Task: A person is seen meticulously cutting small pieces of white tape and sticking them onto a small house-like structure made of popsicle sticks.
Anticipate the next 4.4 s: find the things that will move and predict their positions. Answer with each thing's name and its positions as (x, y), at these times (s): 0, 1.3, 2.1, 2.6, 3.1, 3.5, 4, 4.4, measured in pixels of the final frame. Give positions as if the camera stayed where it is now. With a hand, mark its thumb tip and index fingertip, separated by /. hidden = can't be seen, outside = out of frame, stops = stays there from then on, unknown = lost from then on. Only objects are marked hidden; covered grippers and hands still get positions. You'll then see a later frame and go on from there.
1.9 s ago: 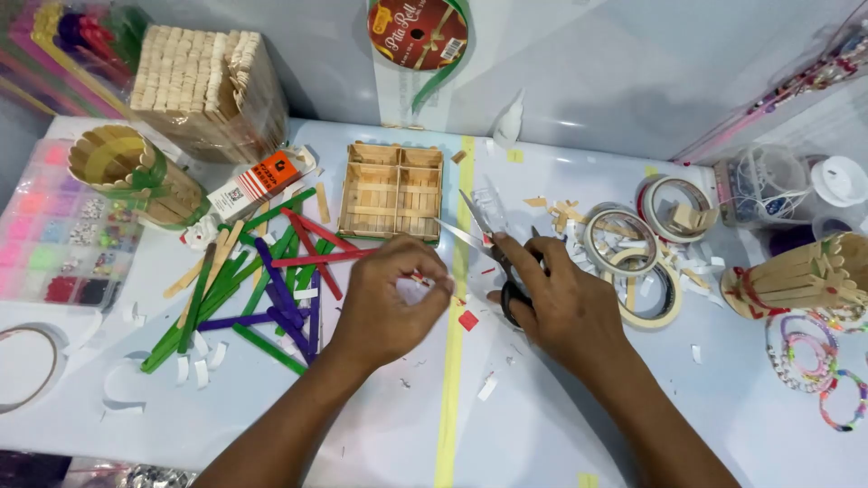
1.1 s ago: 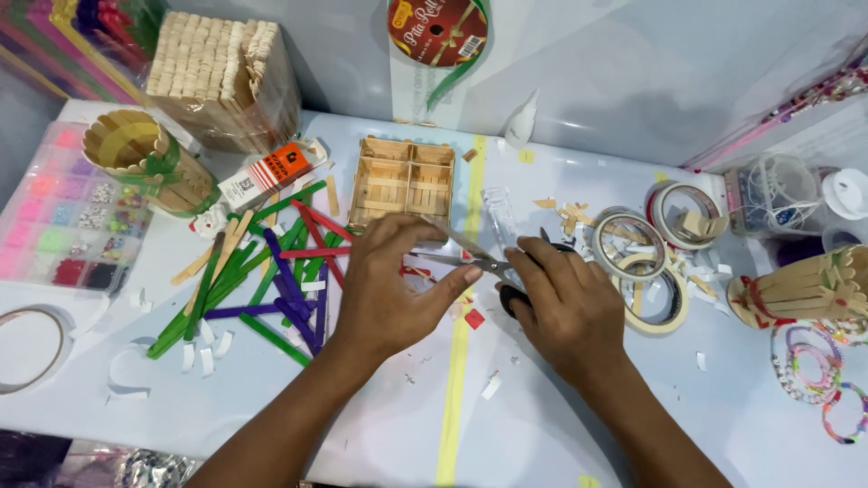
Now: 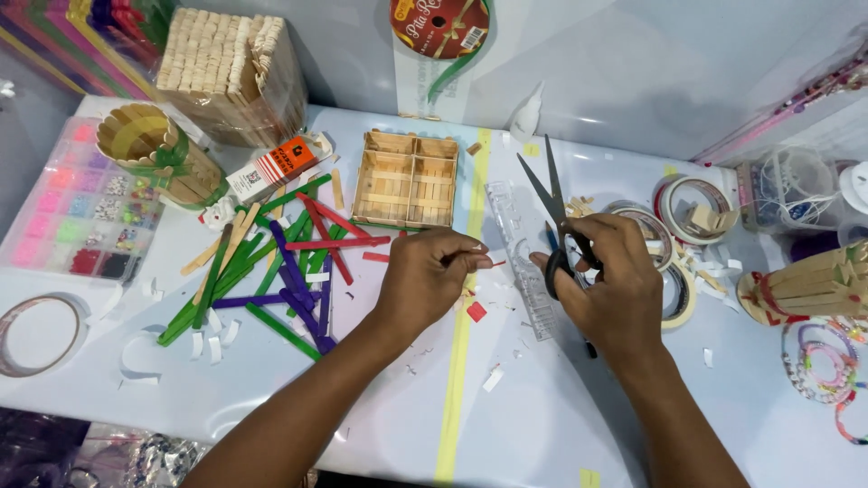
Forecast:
black-handled scissors: (563, 230) (552, 234) (551, 234) (547, 236) (548, 235) (545, 234) stops
left hand: (485, 256)/(483, 250) (497, 270)/(502, 266) (469, 258)/(483, 266) (487, 256)/(476, 275) (449, 315)/(449, 301) (446, 315)/(450, 301) (446, 311)/(455, 302) (488, 285)/(489, 298)
right hand: (541, 251)/(574, 226) (530, 257)/(561, 229) (532, 259)/(560, 230) (529, 259)/(555, 231) (529, 258)/(554, 229) (529, 260)/(553, 231) (540, 273)/(548, 236) (544, 272)/(550, 238)

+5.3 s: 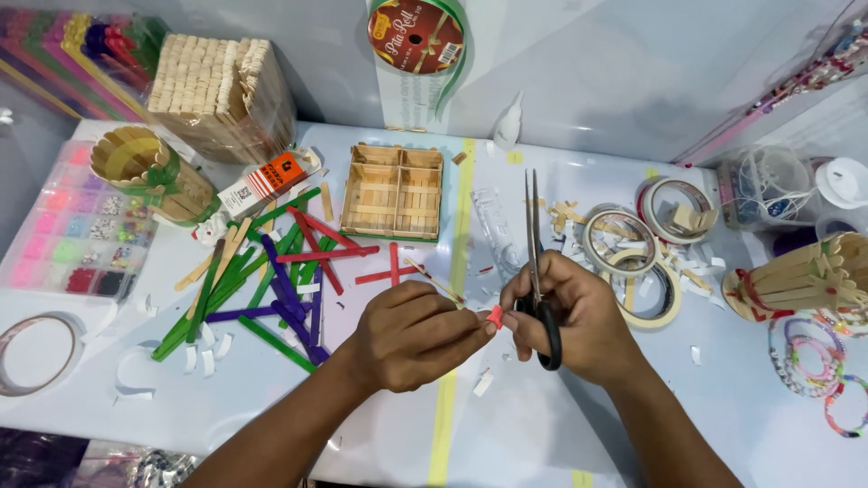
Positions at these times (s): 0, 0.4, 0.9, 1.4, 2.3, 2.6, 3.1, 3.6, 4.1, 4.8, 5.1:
black-handled scissors: (537, 282) (535, 282) (526, 278) (533, 271) (483, 302) (476, 303) stops
small red popsicle stick piece: (495, 317) (501, 319) (496, 316) (484, 293) (455, 271) stops
left hand: (491, 322)/(492, 333) (481, 327)/(492, 330) (486, 313)/(496, 319) (473, 305)/(481, 260) (449, 277)/(441, 224) (446, 277)/(434, 219) (454, 281)/(428, 212) (453, 280)/(427, 211) (451, 278)/(427, 211) (451, 279)/(425, 209) (450, 279)/(422, 205)
right hand: (505, 320)/(517, 294) (509, 320)/(517, 293) (504, 313)/(508, 295) (500, 301)/(512, 277) (462, 339)/(462, 316) (455, 348)/(458, 326) (453, 342)/(456, 323) (452, 341)/(456, 325) (452, 340)/(458, 324) (454, 342)/(461, 328) (454, 340)/(464, 329)

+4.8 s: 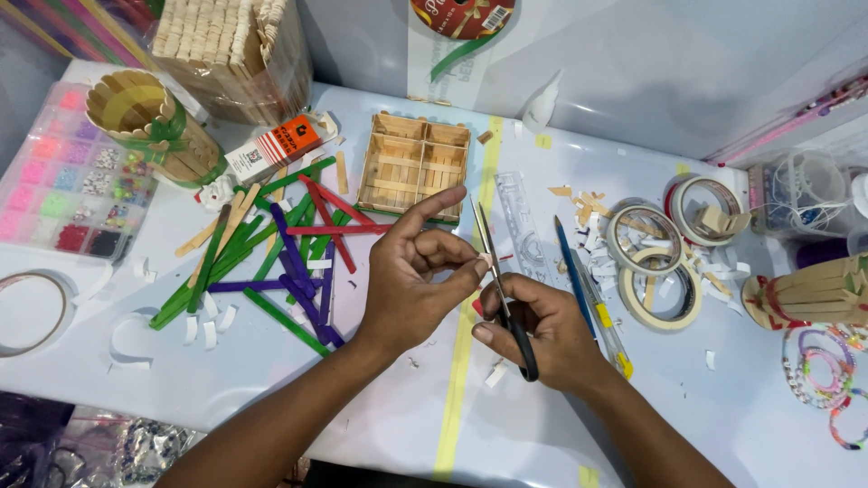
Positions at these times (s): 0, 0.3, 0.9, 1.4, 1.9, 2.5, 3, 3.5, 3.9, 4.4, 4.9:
right hand: (476, 332)/(483, 318) (477, 331)/(487, 319) (479, 333)/(491, 321) (477, 334)/(488, 322) (479, 333)/(490, 321) (477, 334)/(490, 322) (481, 336)/(494, 324) (481, 338)/(494, 325) (482, 341)/(496, 329) stops

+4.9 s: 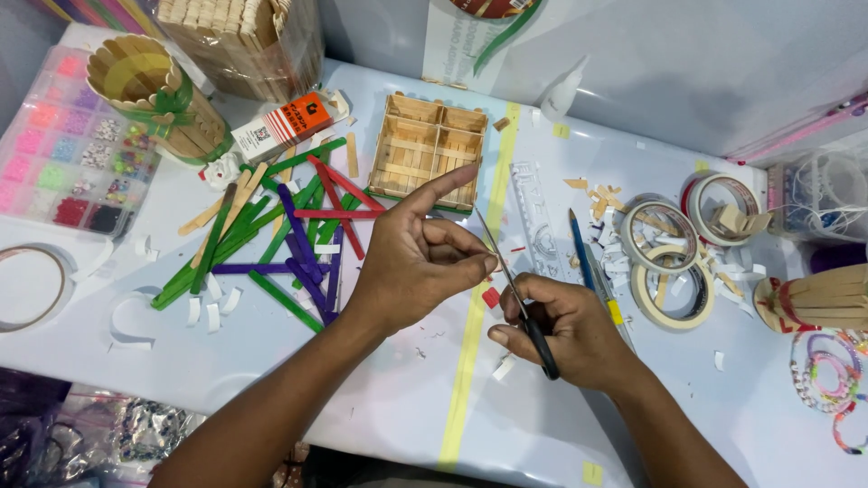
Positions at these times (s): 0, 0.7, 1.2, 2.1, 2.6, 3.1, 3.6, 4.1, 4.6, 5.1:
black-handled scissors: (517, 294) (518, 295) (522, 281) (518, 289) (515, 289) (513, 289) (515, 286) (542, 271) (554, 258) (552, 258)
small red popsicle stick piece: (495, 259) (495, 259) (500, 246) (506, 265) (504, 269) (501, 271) (499, 266) (499, 246) (488, 235) (509, 247)
left hand: (487, 267)/(473, 173) (487, 267)/(474, 172) (494, 254)/(470, 182) (500, 265)/(480, 192) (498, 266)/(479, 192) (495, 267)/(474, 191) (495, 268)/(474, 192) (492, 251)/(464, 178) (485, 230)/(444, 167) (501, 252)/(468, 181)
right hand: (496, 334)/(513, 325) (497, 333)/(513, 326) (497, 319)/(515, 312) (493, 330)/(509, 318) (494, 331)/(513, 322) (494, 328)/(511, 319) (493, 328)/(511, 319) (510, 311)/(524, 301) (534, 294)/(561, 271) (545, 274)/(541, 258)

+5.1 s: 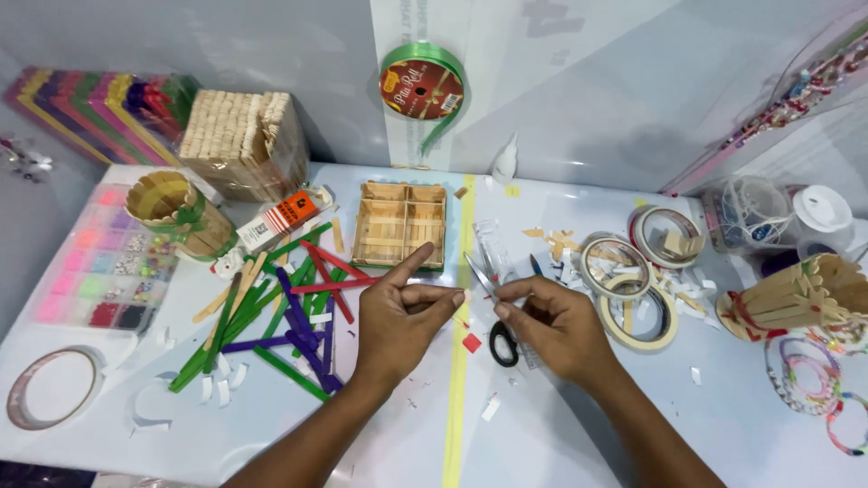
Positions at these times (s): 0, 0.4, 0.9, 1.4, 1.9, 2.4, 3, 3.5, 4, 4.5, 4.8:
small red popsicle stick piece: (467, 294) (486, 307) (508, 298) (497, 302) (492, 308) (489, 319) (485, 314) (481, 329) (482, 318) stops
left hand: (459, 299)/(426, 244) (470, 312)/(463, 264) (456, 301)/(467, 314) (484, 317)/(488, 297) (490, 317)/(492, 298) (495, 327)/(496, 303) (471, 319)/(460, 267) (475, 324)/(469, 284) (474, 329)/(470, 281) (466, 319)/(463, 274) (478, 321)/(472, 276)
right hand: (502, 313)/(498, 300) (493, 315)/(487, 308) (522, 297)/(511, 295) (509, 302)/(501, 303) (503, 309)/(494, 310) (498, 317)/(475, 311) (497, 314)/(487, 308) (490, 323)/(484, 319) (492, 323)/(487, 314) (495, 313)/(488, 311) (494, 312)/(485, 314)

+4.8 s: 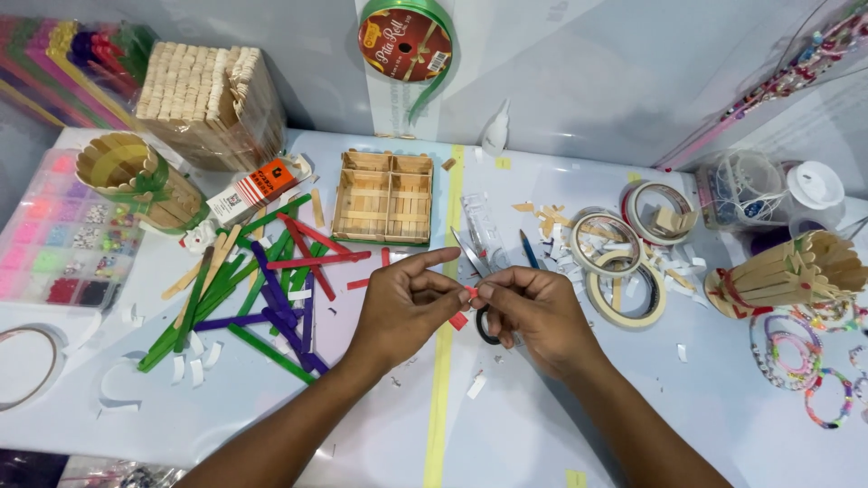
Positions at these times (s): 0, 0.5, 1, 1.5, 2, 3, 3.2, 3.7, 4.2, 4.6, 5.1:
small red popsicle stick piece: (472, 293) (465, 292) (480, 271) (444, 231) (395, 199) (393, 197) (389, 198) (380, 196) stops
left hand: (464, 299)/(459, 252) (455, 296)/(453, 245) (339, 245)/(362, 229) (381, 222)/(388, 210) (389, 215)/(398, 208) (384, 203)/(388, 201) (385, 201)/(385, 199) (384, 205)/(379, 199) (384, 205)/(382, 196) (376, 203)/(380, 196) (373, 207)/(381, 198)
right hand: (481, 290)/(473, 291) (476, 289)/(472, 290) (492, 272)/(489, 276) (458, 230)/(454, 233) (406, 199)/(403, 196) (418, 195)/(399, 178) (408, 213)/(391, 184) (394, 202)/(380, 188) (388, 184)/(388, 198) stops

